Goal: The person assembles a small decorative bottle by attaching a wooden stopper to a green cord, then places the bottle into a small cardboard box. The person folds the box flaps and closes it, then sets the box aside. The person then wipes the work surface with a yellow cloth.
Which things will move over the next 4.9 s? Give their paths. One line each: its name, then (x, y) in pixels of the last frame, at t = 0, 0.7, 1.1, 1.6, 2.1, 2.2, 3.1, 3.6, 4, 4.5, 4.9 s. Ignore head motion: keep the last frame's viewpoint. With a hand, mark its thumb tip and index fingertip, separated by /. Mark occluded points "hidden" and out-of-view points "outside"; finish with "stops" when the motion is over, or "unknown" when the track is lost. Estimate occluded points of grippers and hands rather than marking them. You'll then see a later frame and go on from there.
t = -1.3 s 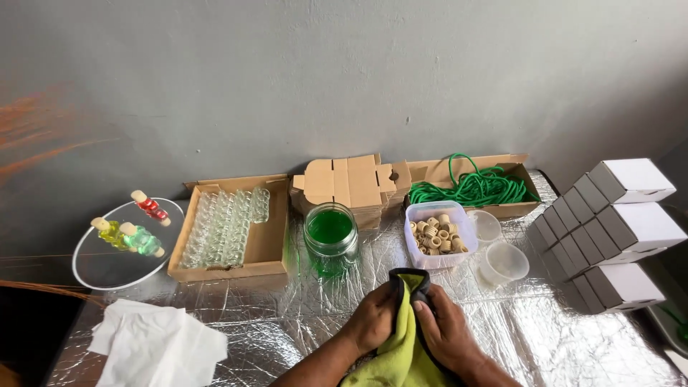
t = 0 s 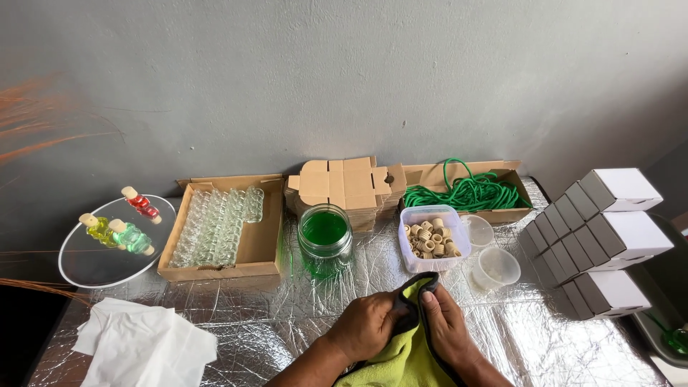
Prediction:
yellow cloth with black trim: (406, 353) (398, 356) (395, 332) (394, 335) (394, 314) (394, 312) (393, 354) (391, 369) (394, 375) (392, 379) (400, 375)
left hand: (403, 311)/(408, 303) (399, 295)/(412, 298) (396, 291)/(406, 294) (398, 297)/(412, 292) (393, 292)/(403, 288) (390, 292)/(403, 286) (391, 287)/(408, 286) (392, 290)/(403, 288) (393, 292)/(407, 288) (402, 298)/(414, 300) (405, 296)/(415, 300)
right hand: (426, 293)/(410, 293) (414, 303)/(406, 282) (407, 309)/(402, 298) (408, 306)/(402, 280) (404, 310)/(402, 294) (402, 308)/(399, 294) (409, 303)/(398, 286) (407, 308)/(400, 301) (413, 301)/(403, 287) (409, 302)/(404, 309) (421, 290)/(414, 307)

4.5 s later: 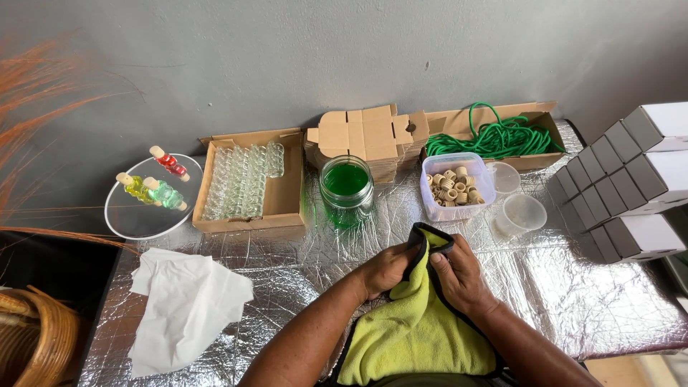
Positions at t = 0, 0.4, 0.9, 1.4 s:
yellow cloth with black trim: (417, 319) (424, 316) (415, 293) (410, 286)
left hand: (427, 247)/(439, 248) (430, 245)/(440, 248) (404, 230)/(409, 238) (394, 242)/(386, 218)
right hand: (434, 251)/(429, 257) (446, 239)/(438, 254) (444, 246)/(438, 247) (457, 236)/(453, 222)

